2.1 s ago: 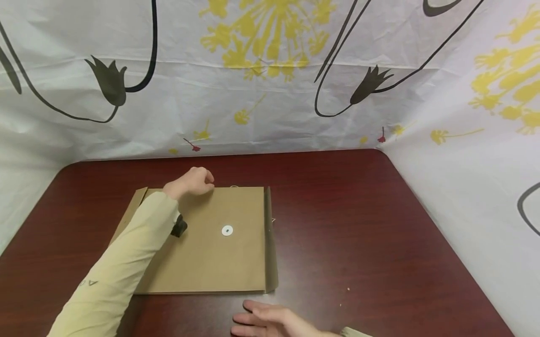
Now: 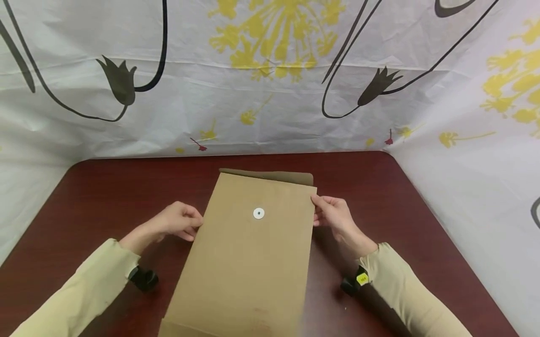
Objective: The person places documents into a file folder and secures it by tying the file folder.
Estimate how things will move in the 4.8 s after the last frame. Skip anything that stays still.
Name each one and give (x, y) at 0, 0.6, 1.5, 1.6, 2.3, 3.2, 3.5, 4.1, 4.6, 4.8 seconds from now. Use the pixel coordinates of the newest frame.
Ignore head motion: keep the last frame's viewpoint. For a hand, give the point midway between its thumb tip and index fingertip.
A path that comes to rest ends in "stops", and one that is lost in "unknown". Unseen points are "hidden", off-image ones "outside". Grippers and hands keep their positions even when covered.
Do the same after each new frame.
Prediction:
brown string-tie file envelope: (247, 256) (269, 255) (268, 253) (268, 253) (268, 254) (267, 254) (264, 242) (257, 215) (260, 214) (261, 218)
left hand: (209, 225) (219, 219) (226, 187) (226, 188) (228, 186) (228, 191) (216, 184) (191, 182) (187, 200) (186, 215)
right hand: (316, 202) (310, 185) (301, 181) (301, 183) (303, 180) (302, 186) (304, 216) (340, 241) (343, 223) (342, 215)

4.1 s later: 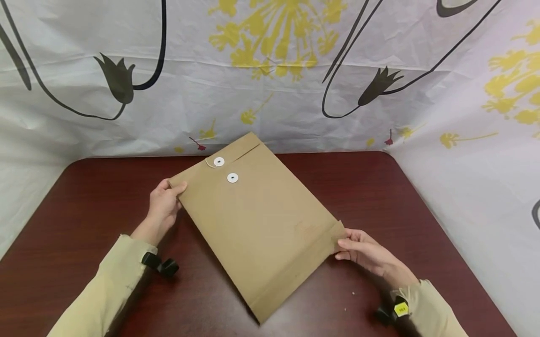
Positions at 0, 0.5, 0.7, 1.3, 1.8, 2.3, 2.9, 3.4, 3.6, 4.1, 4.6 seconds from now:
brown string-tie file envelope: (257, 215) (260, 215) (261, 218) (264, 234) (264, 245) stops
left hand: (190, 182) (186, 200) (185, 216) (197, 264) (194, 291) (194, 256) (197, 253) (204, 255) (221, 243) (258, 228) (204, 246)
right hand: (341, 242) (343, 224) (343, 216) (330, 206) (325, 213) stops

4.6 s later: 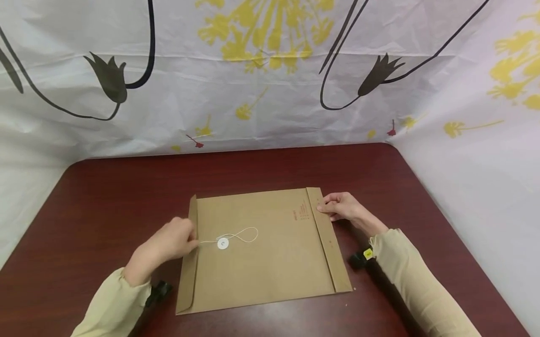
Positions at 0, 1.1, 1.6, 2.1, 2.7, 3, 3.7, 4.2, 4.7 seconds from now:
left hand: (201, 245) (233, 234) (242, 261) (222, 279) (185, 275) (175, 271) (171, 271) (171, 275) (168, 276)
right hand: (324, 207) (325, 208) (325, 207) (325, 207) (324, 208) (323, 208) (316, 203) (268, 211) (231, 225)

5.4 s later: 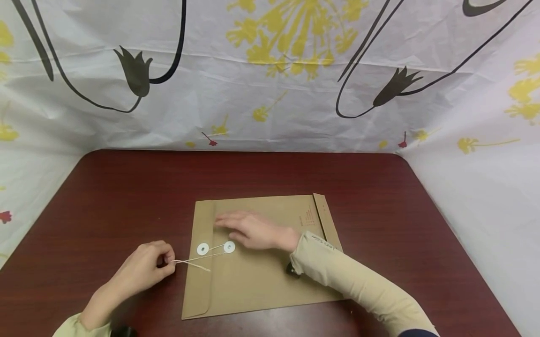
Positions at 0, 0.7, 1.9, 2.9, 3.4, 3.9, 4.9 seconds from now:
left hand: (175, 265) (175, 265) (172, 238) (187, 215) (196, 212) (193, 244) (199, 218)
right hand: (227, 229) (221, 229) (226, 228) (223, 228) (224, 228) (227, 227) (233, 221)

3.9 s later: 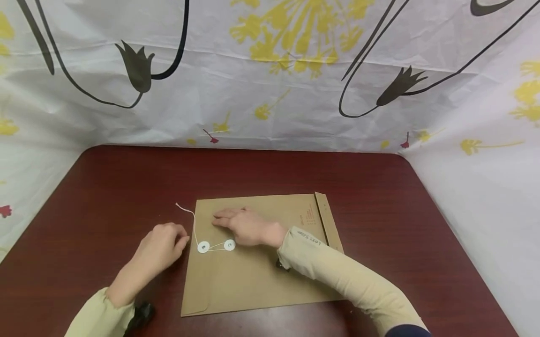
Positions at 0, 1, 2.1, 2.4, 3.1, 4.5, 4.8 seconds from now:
left hand: (193, 241) (200, 215) (242, 217) (254, 231) (268, 255) (249, 260) (244, 268)
right hand: (227, 226) (234, 219) (242, 219) (228, 222) (234, 218) stops

